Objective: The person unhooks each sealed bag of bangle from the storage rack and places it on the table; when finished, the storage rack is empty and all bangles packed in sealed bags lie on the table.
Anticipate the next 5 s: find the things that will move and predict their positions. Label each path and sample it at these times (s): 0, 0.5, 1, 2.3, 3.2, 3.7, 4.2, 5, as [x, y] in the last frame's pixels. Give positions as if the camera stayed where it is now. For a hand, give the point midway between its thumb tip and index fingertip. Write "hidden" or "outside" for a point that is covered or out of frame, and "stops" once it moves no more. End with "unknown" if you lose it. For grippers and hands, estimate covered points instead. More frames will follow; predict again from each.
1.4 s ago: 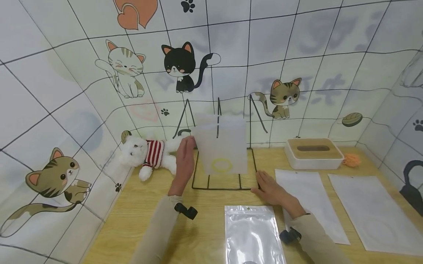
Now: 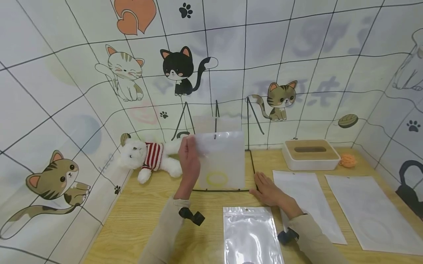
sealed bag with yellow-green bangle: [219, 161] [213, 172] [198, 199] [197, 228] stops
sealed bag with pale bangle: [221, 125] [221, 125] [221, 125] [221, 125] [221, 125] [221, 125] [221, 125] [231, 138]
left hand: [196, 142] [185, 145] [176, 162] [183, 193] [186, 190] [193, 168] [197, 139] [200, 121]

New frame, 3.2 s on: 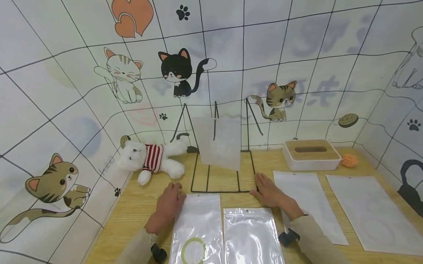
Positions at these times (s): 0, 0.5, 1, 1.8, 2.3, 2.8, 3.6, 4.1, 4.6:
sealed bag with pale bangle: [219, 142] [219, 142] [219, 142] [219, 143] [221, 143] [221, 143] [219, 154] [218, 163] [208, 173]
left hand: [185, 191] [192, 169] [195, 140] [199, 122] [199, 128] [199, 128] [197, 132] [195, 139] [184, 145]

